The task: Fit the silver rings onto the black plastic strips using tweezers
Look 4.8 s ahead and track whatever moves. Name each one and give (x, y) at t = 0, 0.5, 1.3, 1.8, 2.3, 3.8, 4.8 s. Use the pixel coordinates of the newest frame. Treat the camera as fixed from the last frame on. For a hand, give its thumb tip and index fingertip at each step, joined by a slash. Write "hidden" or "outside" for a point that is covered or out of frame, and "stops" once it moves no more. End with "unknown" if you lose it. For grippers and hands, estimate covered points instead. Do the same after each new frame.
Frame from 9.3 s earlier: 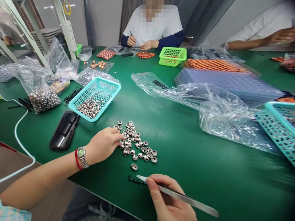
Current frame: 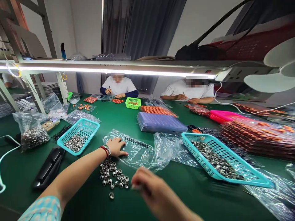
metal tweezers: (140, 187) (137, 139) (139, 174) outside hidden outside outside
black plastic strip: hidden hidden (135, 172) (124, 208) (142, 203) stops
black plastic strip: hidden hidden (135, 172) (122, 217) (130, 219) (114, 218) (113, 215)
clear plastic bag: hidden (129, 151) (128, 139) (134, 136) stops
right hand: (136, 182)/(134, 185) (131, 143)/(134, 139) (147, 172)/(145, 174) (139, 209)/(135, 215) unknown

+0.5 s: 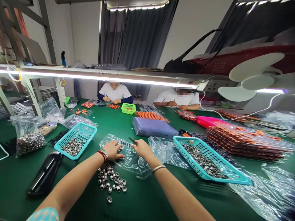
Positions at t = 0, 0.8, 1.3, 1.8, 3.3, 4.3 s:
metal tweezers: (134, 142) (136, 177) outside hidden outside outside
black plastic strip: hidden (133, 174) (123, 211) (140, 204) stops
black plastic strip: hidden (133, 174) outside outside outside (112, 218)
clear plastic bag: (127, 155) (126, 142) (131, 139) stops
left hand: (122, 154)/(122, 148) (124, 138)/(123, 133) (111, 203)/(112, 199) outside outside outside
right hand: (129, 147)/(131, 143) (144, 173)/(143, 176) (138, 211)/(133, 218) unknown

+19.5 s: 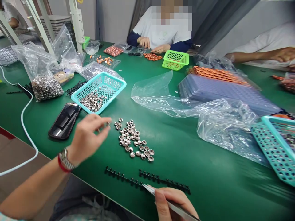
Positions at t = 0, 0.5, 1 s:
silver ring: hidden (125, 145) (129, 160)
left hand: (107, 128)/(113, 122) (121, 146)/(124, 146) (125, 162)/(132, 162)

